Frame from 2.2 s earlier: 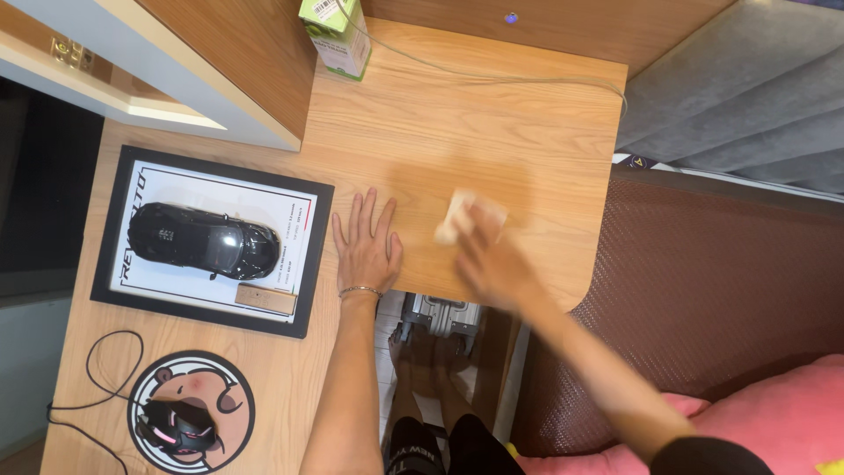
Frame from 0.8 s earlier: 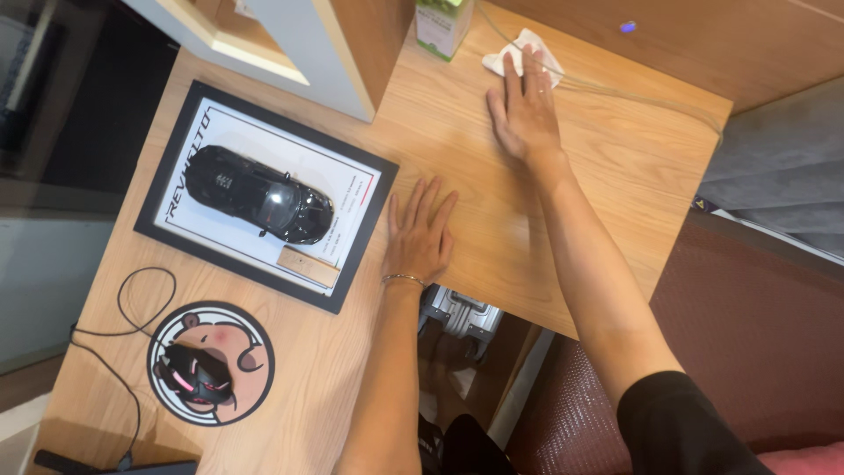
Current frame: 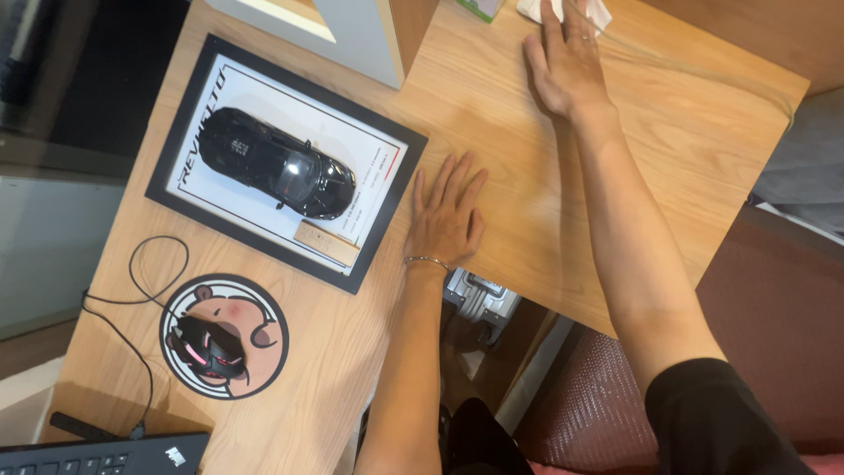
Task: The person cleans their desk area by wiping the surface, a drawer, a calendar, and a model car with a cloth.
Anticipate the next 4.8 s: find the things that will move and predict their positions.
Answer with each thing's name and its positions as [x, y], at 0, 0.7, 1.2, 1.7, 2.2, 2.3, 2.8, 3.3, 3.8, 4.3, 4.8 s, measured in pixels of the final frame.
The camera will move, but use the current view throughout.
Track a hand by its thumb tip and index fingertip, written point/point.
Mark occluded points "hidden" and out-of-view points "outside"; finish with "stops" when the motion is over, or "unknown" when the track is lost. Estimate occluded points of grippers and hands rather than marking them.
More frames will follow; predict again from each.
white wiping cloth: [564, 11] [540, 19] [480, 90] [453, 103] [457, 29] [463, 45] [492, 280] [517, 276] [586, 275] [683, 129] [554, 217]
left hand: [475, 215]/[482, 170] [475, 206]/[469, 161] [473, 204]/[474, 175] [473, 204]/[472, 177] [471, 207]/[468, 178] [472, 209]/[470, 180] [451, 197]/[452, 182] [457, 199]/[458, 171] [466, 198]/[461, 168] [468, 197]/[464, 169] [461, 203]/[452, 176]
right hand: [527, 44]/[545, 6] [514, 48]/[523, 13] [477, 137]/[463, 99] [450, 136]/[433, 114] [456, 55]/[444, 23] [463, 77]/[443, 43] [520, 302]/[480, 295] [523, 304]/[499, 284] [552, 313]/[561, 266] [636, 148]/[656, 115] [530, 248]/[526, 212]

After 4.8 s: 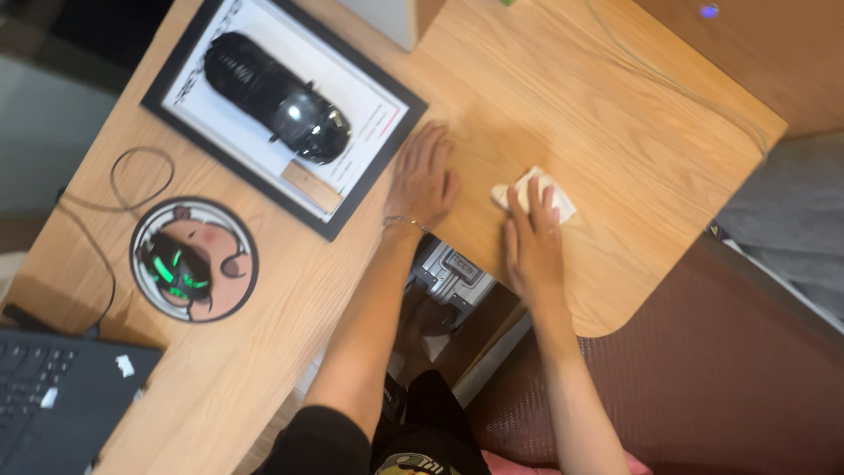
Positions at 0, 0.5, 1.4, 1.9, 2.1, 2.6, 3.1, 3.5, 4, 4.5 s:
white wiping cloth: [535, 197] [473, 191] outside outside outside [163, 19] [151, 88] [189, 137] [268, 190] [321, 204]
left hand: [453, 169]/[450, 141] [364, 210]/[360, 186] [292, 197]/[275, 168] [291, 195]/[273, 165] [290, 194]/[274, 165] [287, 195]/[266, 169] [255, 199]/[220, 162] [253, 204]/[218, 174] [256, 210]/[221, 178] [269, 210]/[229, 175]
right hand: [508, 222]/[511, 187] [480, 212]/[455, 194] [294, 20]/[238, 1] outside outside [180, 35]/[158, 33] [187, 105]/[149, 99] [228, 159]/[194, 146] [290, 214]/[262, 202] [348, 231]/[314, 218]

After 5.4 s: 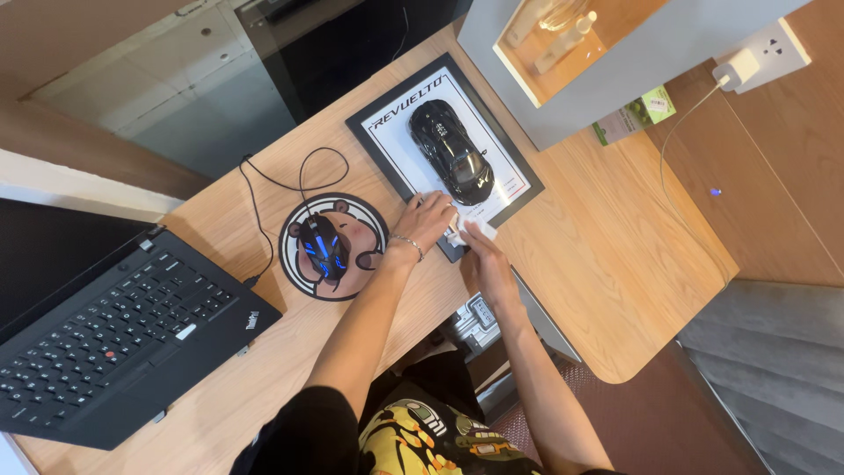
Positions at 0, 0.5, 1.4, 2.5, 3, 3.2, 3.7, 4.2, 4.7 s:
white wiping cloth: [472, 232] [505, 257] [485, 254] [367, 356] [330, 403] [346, 342] [429, 271] [425, 279] [416, 293]
small tan rectangular block: [451, 220] [455, 231] [435, 259] [360, 318] [149, 467] outside outside outside outside
left hand: [441, 221]/[451, 210] [445, 223]/[451, 221] [427, 273]/[436, 248] [347, 335]/[367, 320] outside/[146, 461] outside outside outside outside
right hand: [479, 260]/[461, 233] [511, 277]/[504, 256] [485, 267]/[482, 252] [375, 365]/[370, 353] [339, 410]/[325, 401] [353, 352]/[342, 341] [431, 283]/[432, 277] [428, 293]/[431, 286] [417, 303]/[419, 294]

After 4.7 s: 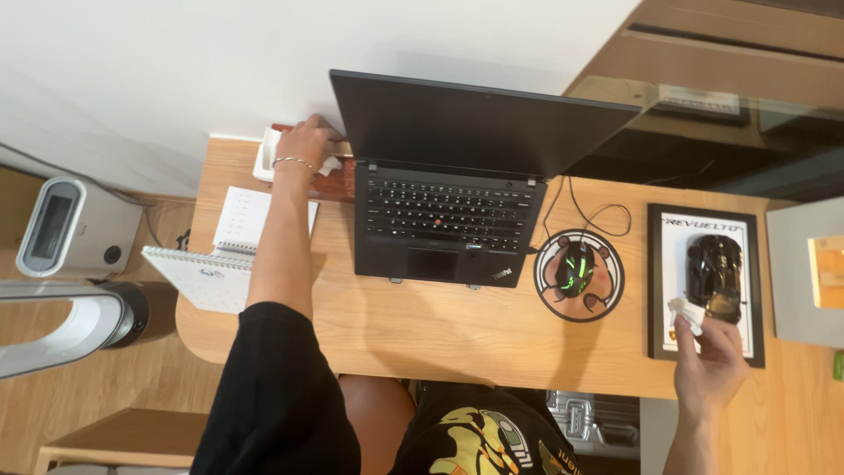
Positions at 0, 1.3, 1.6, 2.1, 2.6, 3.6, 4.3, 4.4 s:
white wiping cloth: [687, 314] [691, 335] [678, 327] [757, 335] [763, 336] [693, 338] [618, 230] [623, 214]
small tan rectangular block: [339, 149] [291, 150] stops
left hand: [325, 145]/[338, 138] [605, 368]/[614, 338] [634, 369]/[655, 336] [633, 368]/[654, 334] [624, 359]/[650, 335] [630, 364]/[652, 336] [555, 335]/[569, 313] [553, 348]/[566, 318]
right hand: [681, 322]/[687, 317] [683, 338]/[688, 327] [678, 334]/[678, 324] [761, 349]/[761, 335] [758, 352]/[755, 339] [692, 347]/[697, 336] [621, 237]/[622, 229] [624, 223]/[625, 217]

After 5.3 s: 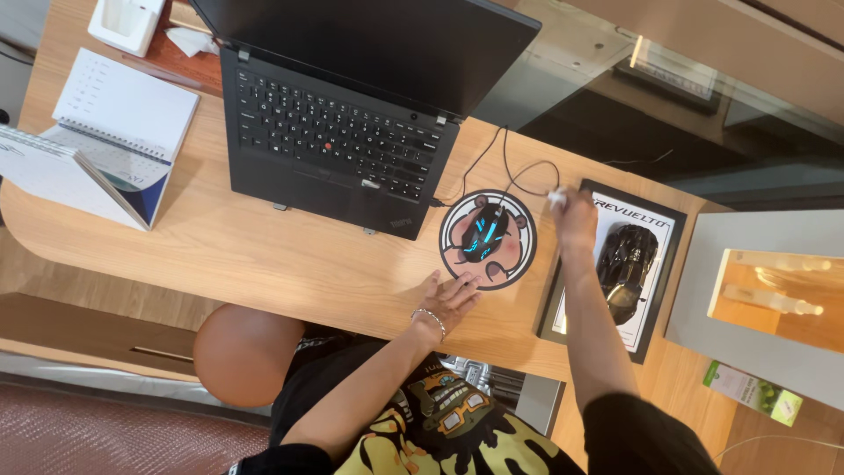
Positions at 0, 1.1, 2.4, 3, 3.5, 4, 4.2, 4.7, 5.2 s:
white wiping cloth: [557, 199] [530, 263] [367, 294] [461, 309] [368, 303] [308, 308] [312, 315] [378, 295] [232, 290]
left hand: [440, 316]/[478, 293] [437, 326]/[470, 298] [346, 315]/[355, 287] [347, 314]/[356, 286] [255, 295]/[247, 264] [253, 293]/[248, 261] [255, 291]/[250, 259] [245, 289]/[241, 255] [188, 265]/[169, 239]
right hand: [556, 204]/[560, 195] [534, 269]/[534, 262] [382, 311]/[368, 298] [463, 321]/[460, 310] [372, 314]/[366, 301] [306, 318]/[311, 309] [331, 336]/[308, 324] [387, 300]/[394, 296] [257, 304]/[231, 288]

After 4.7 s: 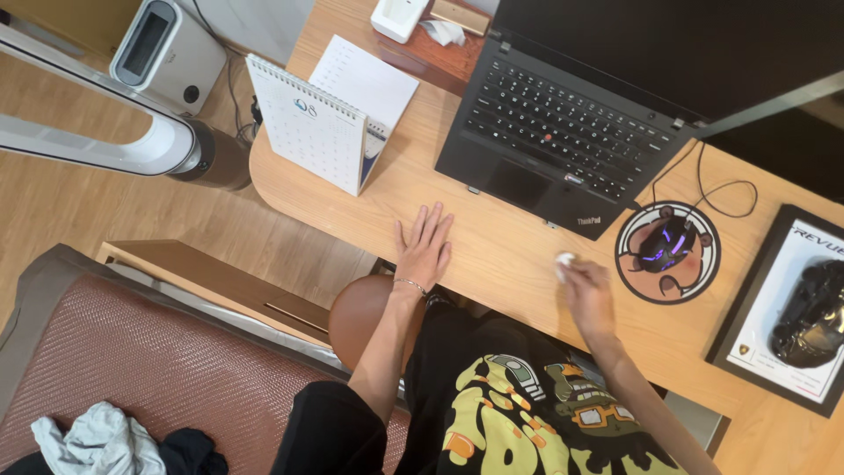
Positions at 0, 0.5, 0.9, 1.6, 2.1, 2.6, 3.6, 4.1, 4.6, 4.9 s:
white wiping cloth: [564, 263] [431, 247] [403, 146] [398, 154] [421, 219] [578, 253] [488, 241] [565, 254] [652, 290] [699, 304]
left hand: [448, 245]/[449, 214] [398, 221]/[387, 197] [373, 229]/[362, 206] [374, 229]/[364, 207] [368, 235]/[358, 210] [365, 239]/[354, 217] [366, 244]/[356, 225] [458, 258]/[464, 225] [540, 281]/[557, 261] [536, 285]/[557, 261]
right hand: [576, 266]/[582, 264] [453, 261]/[429, 246] [406, 152]/[413, 153] [411, 169]/[408, 167] [437, 228]/[421, 217] [581, 269]/[577, 255] [491, 248]/[485, 246] [559, 270]/[556, 256] [650, 308]/[652, 296] [690, 316]/[691, 305]

